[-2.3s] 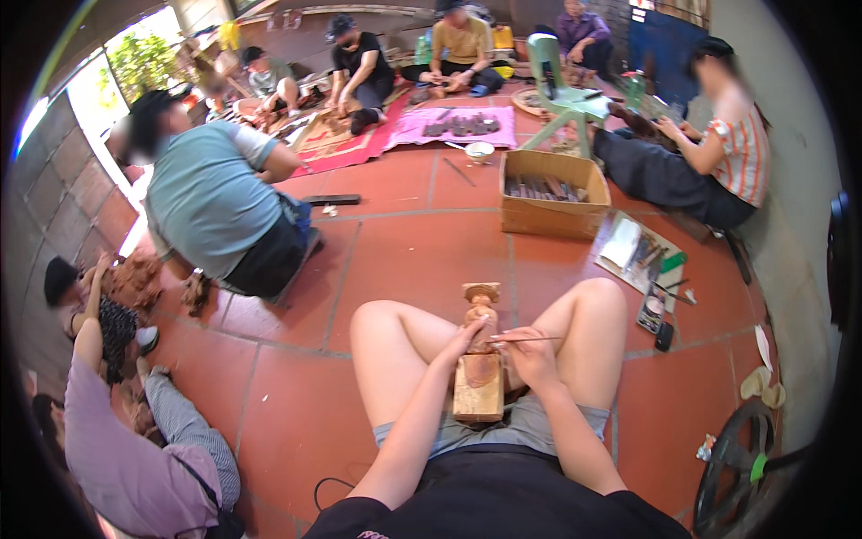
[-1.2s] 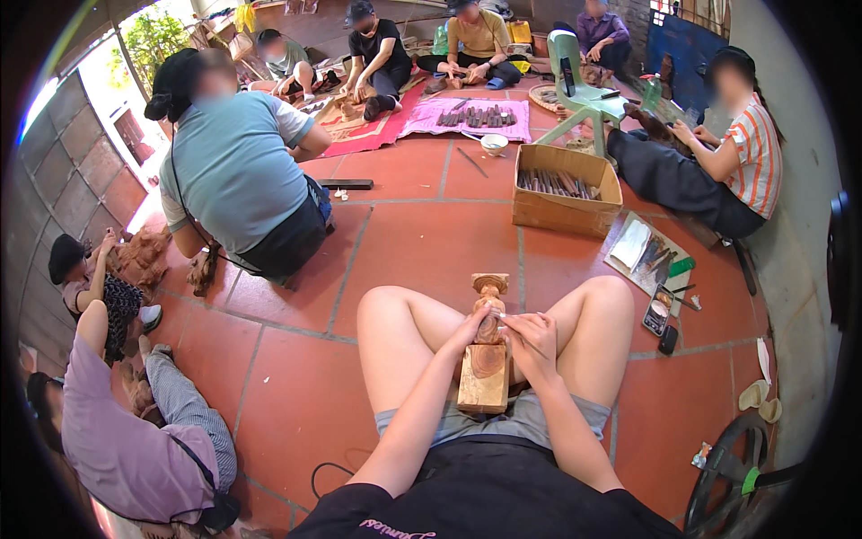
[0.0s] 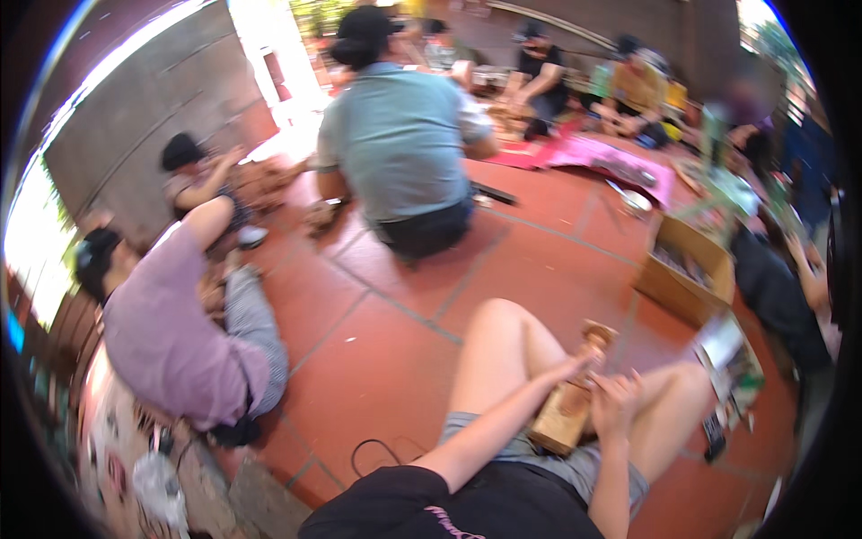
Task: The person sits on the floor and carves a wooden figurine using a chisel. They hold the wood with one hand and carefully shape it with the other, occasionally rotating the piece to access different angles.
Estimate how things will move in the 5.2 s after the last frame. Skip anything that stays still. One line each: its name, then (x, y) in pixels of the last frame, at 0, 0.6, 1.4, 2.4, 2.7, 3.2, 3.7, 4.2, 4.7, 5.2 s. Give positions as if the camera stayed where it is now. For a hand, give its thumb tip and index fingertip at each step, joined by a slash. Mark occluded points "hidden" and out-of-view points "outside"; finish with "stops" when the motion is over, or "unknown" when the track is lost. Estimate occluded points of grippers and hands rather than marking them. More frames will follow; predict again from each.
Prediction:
flat metal chisel: (605, 391) (599, 397) (595, 396) (588, 401) (587, 402) (587, 398) (588, 397) (582, 399) (599, 398) (604, 382)

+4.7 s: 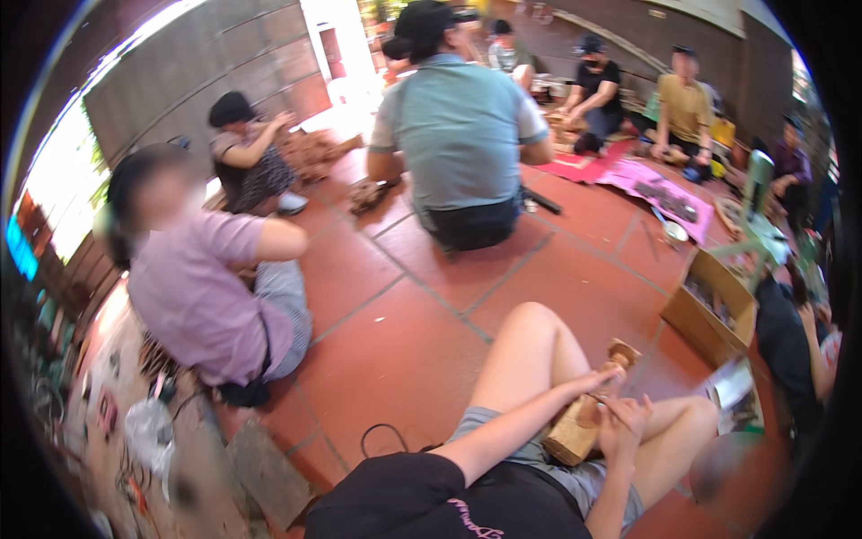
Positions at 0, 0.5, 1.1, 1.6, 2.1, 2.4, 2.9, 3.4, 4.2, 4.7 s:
carved wooden figurine with block base: (591, 404) (594, 403) (594, 405) (606, 396) (610, 393) (600, 405) (588, 404) (581, 407) (590, 402) (586, 402)
left hand: (614, 367)/(611, 382) (619, 367)/(620, 382) (615, 360)/(620, 381) (615, 347)/(619, 367) (619, 351)/(613, 366) (625, 366)/(615, 380) (616, 380)/(606, 376) (608, 373)/(603, 378) (615, 373)/(611, 372) (608, 367)/(616, 365)
right hand: (603, 408)/(604, 401) (615, 394)/(617, 386) (609, 404)/(611, 397) (598, 397)/(608, 383) (604, 406)/(611, 398) (608, 404)/(612, 397) (617, 407)/(620, 401) stops

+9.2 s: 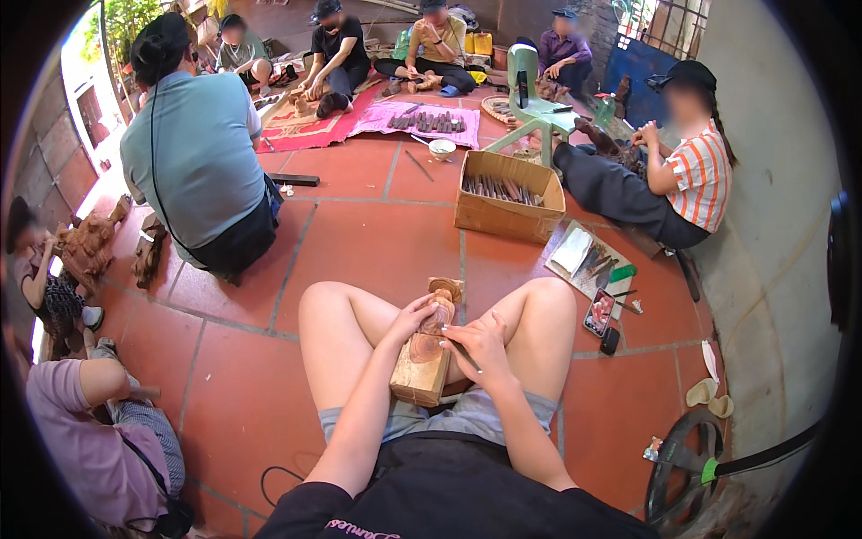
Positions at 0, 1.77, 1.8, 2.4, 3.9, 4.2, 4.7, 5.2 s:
flat metal chisel: (462, 350) (451, 354) (453, 354) (452, 346) (444, 344) (451, 337) (444, 349) (447, 347)

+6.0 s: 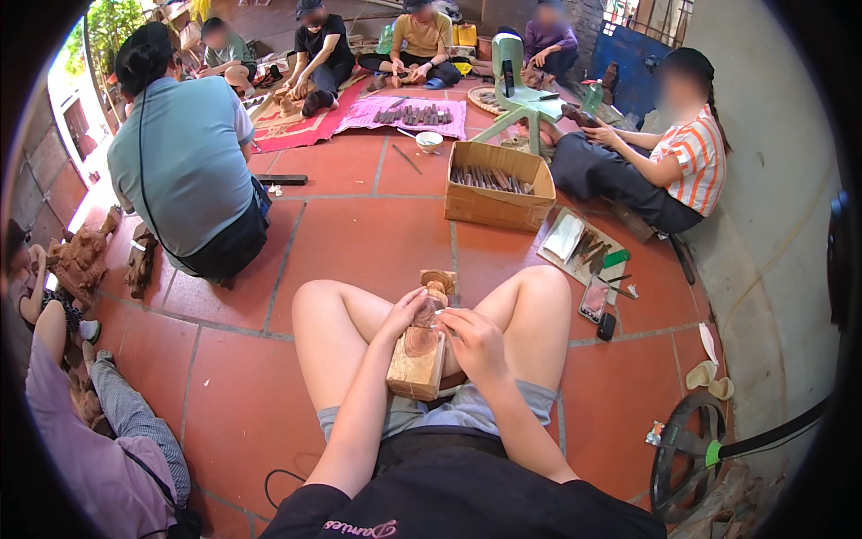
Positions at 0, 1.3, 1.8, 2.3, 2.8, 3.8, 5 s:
flat metal chisel: (450, 329) (435, 349) (436, 349) (437, 349) (437, 344) (435, 331) (427, 349)
right hand: (446, 329)/(445, 317) (439, 351)/(426, 338) (440, 348)/(429, 338) (437, 347)/(430, 340) (444, 344)/(431, 332) (442, 337)/(430, 324) (435, 346)/(424, 337)

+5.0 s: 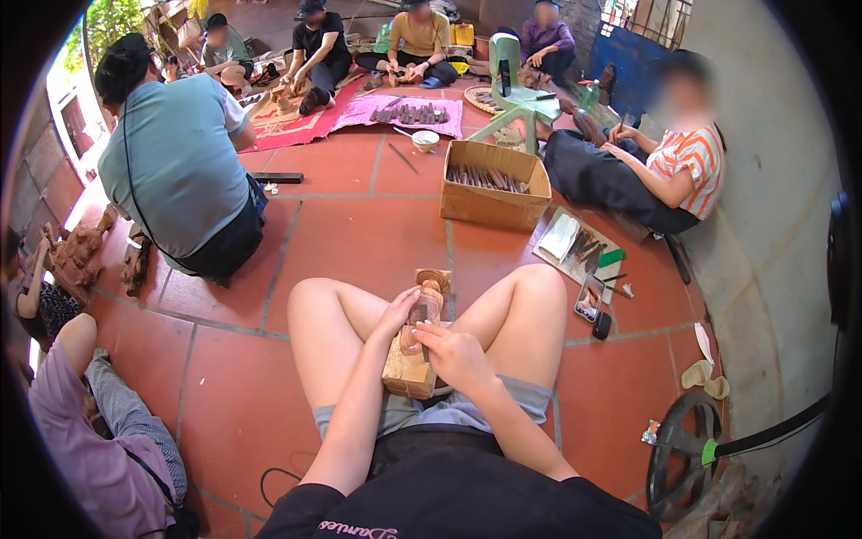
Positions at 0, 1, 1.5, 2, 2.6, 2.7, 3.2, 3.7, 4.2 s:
flat metal chisel: (424, 346) (438, 328) (443, 333) (441, 335) (460, 318) (470, 306) (484, 317) (496, 313) (488, 312)
left hand: (420, 290)/(426, 285) (421, 290)/(426, 285) (421, 290)/(426, 286) (422, 291)/(426, 285) (425, 294)/(424, 287) (427, 296)/(424, 286) (428, 306)/(422, 288) (416, 294)/(422, 286) (431, 298)/(426, 286)
right hand: (432, 344)/(421, 334) (441, 329)/(431, 315) (444, 333)/(432, 319) (442, 336)/(432, 324) (453, 321)/(452, 313) (477, 304)/(471, 300) (505, 295)/(489, 307) (509, 293)/(502, 308) (490, 301)/(479, 308)

